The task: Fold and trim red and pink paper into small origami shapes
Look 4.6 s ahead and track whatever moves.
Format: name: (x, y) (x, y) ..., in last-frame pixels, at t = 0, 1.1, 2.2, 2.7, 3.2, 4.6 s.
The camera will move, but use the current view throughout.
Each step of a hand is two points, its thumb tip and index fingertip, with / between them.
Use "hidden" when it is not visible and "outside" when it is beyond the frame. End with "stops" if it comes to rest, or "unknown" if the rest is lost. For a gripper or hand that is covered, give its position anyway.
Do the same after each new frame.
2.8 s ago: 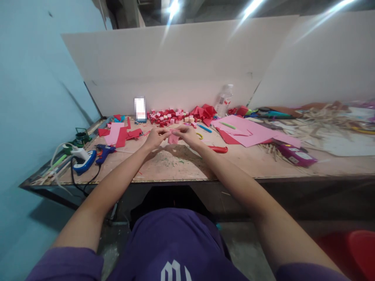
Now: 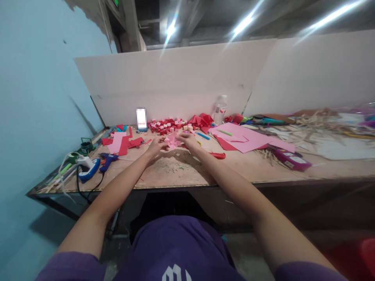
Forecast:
left hand: (169, 144)/(169, 142) (168, 140)/(165, 137) (169, 138)/(167, 138) (169, 140)/(168, 137) (168, 138)/(167, 141) (167, 134)/(168, 141)
right hand: (174, 137)/(177, 140) (172, 141)/(175, 142) (171, 142)/(169, 140) (171, 139)/(169, 139) (171, 140)/(169, 139) (172, 140)/(172, 142)

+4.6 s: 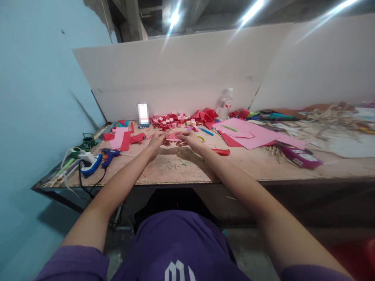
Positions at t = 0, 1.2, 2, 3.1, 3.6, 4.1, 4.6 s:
small folded pink origami paper: (172, 137) (172, 136) (171, 137) (171, 136) (172, 138) (172, 136) (180, 155)
left hand: (170, 130)/(170, 137) (169, 136)/(170, 133) (171, 136)/(171, 131) (173, 140)/(172, 135) (173, 136)/(170, 133) (170, 133)/(171, 131) (181, 148)/(181, 143)
right hand: (175, 135)/(175, 138) (175, 137)/(175, 136) (173, 135)/(173, 137) (173, 135)/(172, 134) (173, 133)/(172, 133) (173, 134)/(174, 138) (179, 150)/(178, 152)

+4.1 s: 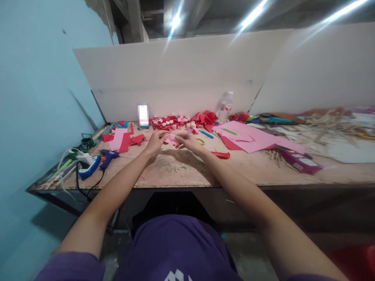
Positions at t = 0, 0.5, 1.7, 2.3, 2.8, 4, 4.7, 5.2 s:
small folded pink origami paper: (172, 139) (180, 159) (176, 178) (175, 176) (173, 174) (173, 167) (173, 163) (176, 163)
left hand: (170, 136)/(171, 134) (181, 152)/(181, 147) (176, 169)/(177, 172) (175, 169)/(176, 170) (173, 166)/(173, 168) (167, 162)/(166, 163) (167, 161)/(164, 160) (174, 167)/(171, 162)
right hand: (173, 137)/(174, 141) (180, 154)/(179, 156) (176, 171)/(175, 176) (176, 171)/(174, 176) (173, 173)/(177, 183) (179, 164)/(180, 171) (180, 166)/(179, 171) (183, 163)/(182, 167)

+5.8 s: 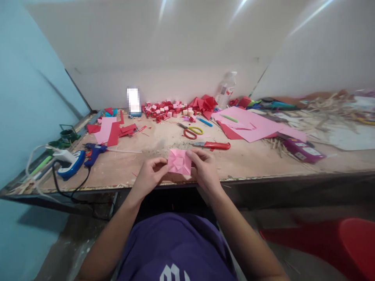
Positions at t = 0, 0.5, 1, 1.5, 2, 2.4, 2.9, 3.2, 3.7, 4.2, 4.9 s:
small folded pink origami paper: (179, 162) (175, 165) (174, 166) (177, 164) (169, 137) (164, 137) (167, 135) (166, 137) (170, 135) (164, 135) (164, 134)
left hand: (173, 164)/(172, 165) (171, 163)/(169, 170) (169, 166)/(170, 172) (177, 162)/(177, 166) (169, 135)/(168, 142) (165, 133)/(166, 138) (165, 133)/(163, 130) (162, 134)/(164, 132) (163, 131)/(159, 133) (163, 135)/(162, 135) (162, 133)/(163, 132)
right hand: (186, 151)/(186, 156) (180, 153)/(180, 161) (179, 159)/(180, 171) (183, 160)/(181, 171) (171, 133)/(170, 142) (167, 134)/(174, 142) (169, 137)/(169, 143) (167, 138)/(169, 144) (171, 135)/(174, 139) (172, 130)/(174, 132) (172, 133)/(174, 135)

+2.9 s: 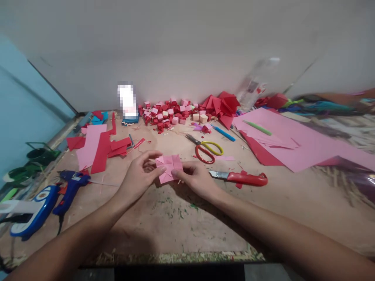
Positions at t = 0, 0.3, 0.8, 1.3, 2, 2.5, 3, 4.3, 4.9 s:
small folded pink origami paper: (169, 168) (168, 171) (175, 169) (165, 165) (166, 164) (169, 161) (169, 170) (170, 181) (170, 181)
left hand: (166, 166)/(164, 159) (163, 166)/(165, 163) (163, 165)/(158, 167) (164, 166)/(163, 161) (162, 165)/(163, 161) (164, 166)/(162, 161) (163, 164)/(161, 160) (170, 175)/(170, 177) (169, 174)/(170, 178)
right hand: (172, 172)/(173, 180) (170, 174)/(172, 180) (175, 167)/(180, 172) (177, 160)/(180, 161) (177, 165)/(180, 166) (182, 159)/(182, 154) (178, 165)/(177, 165) (171, 173)/(175, 181) (168, 175)/(178, 181)

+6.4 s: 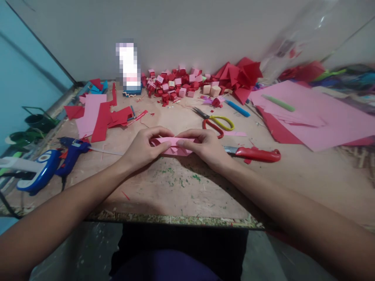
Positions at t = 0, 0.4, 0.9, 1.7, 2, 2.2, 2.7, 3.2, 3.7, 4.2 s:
small folded pink origami paper: (175, 146) (174, 143) (173, 145) (175, 145) (176, 141) (177, 136) (174, 140) (176, 143) (180, 144) (178, 142)
left hand: (173, 143)/(173, 139) (168, 133)/(163, 141) (167, 132)/(163, 136) (171, 133)/(165, 139) (173, 134)/(167, 138) (177, 141)/(175, 143) (168, 138)/(160, 143) (175, 140)/(166, 142) (177, 144)/(174, 142) (181, 148)/(172, 136)
right hand: (177, 141)/(174, 141) (176, 141)/(177, 141) (179, 138)/(178, 144) (177, 140)/(178, 147) (179, 138)/(179, 143) (181, 132)/(178, 131) (181, 142)/(173, 124) (174, 142)/(172, 133) (175, 142)/(178, 138) (174, 143)/(175, 141)

